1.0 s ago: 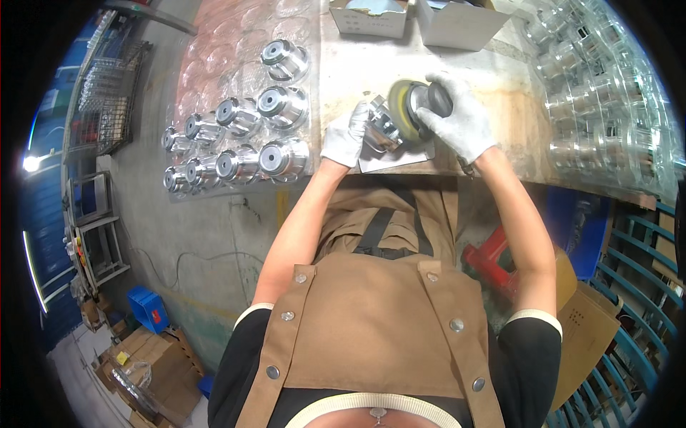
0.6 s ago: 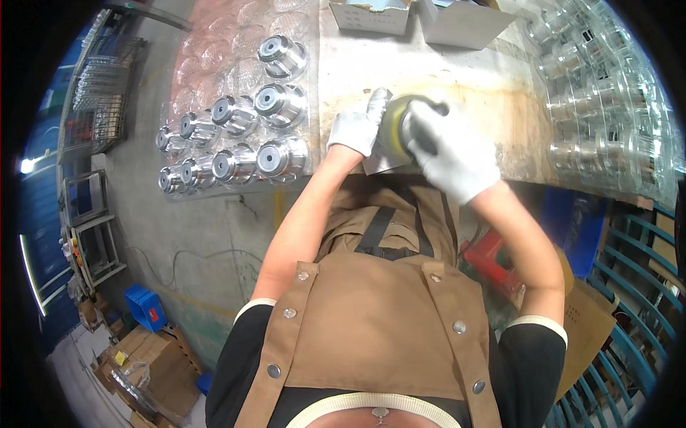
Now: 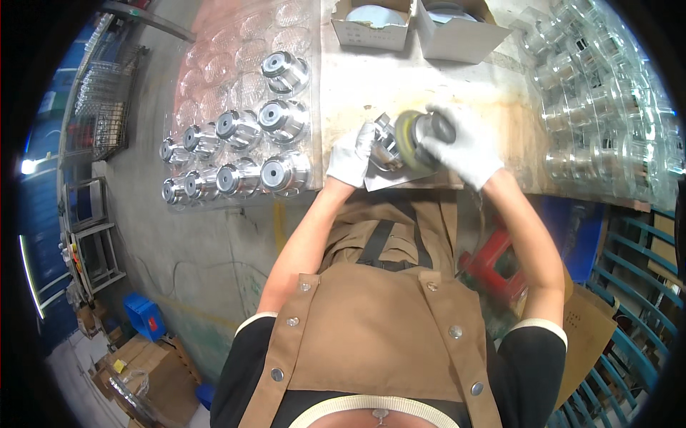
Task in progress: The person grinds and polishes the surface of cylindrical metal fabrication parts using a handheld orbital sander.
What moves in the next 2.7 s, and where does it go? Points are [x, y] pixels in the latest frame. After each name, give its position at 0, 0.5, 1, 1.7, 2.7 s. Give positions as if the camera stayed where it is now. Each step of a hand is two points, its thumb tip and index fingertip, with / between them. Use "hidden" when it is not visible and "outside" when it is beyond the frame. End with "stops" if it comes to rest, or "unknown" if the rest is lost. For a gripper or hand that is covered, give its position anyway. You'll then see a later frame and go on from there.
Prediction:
handheld orbital sander: [423, 136] [410, 153] [471, 108] [468, 94] [468, 94]
left hand: [372, 127]/[374, 128] [361, 134]/[365, 136] [364, 127]/[367, 127] [359, 150]/[362, 144] [366, 171]/[365, 154]
right hand: [426, 141]/[430, 111] [419, 148]/[420, 121] [468, 113]/[491, 80] [384, 165]/[397, 118] [395, 168]/[406, 124]

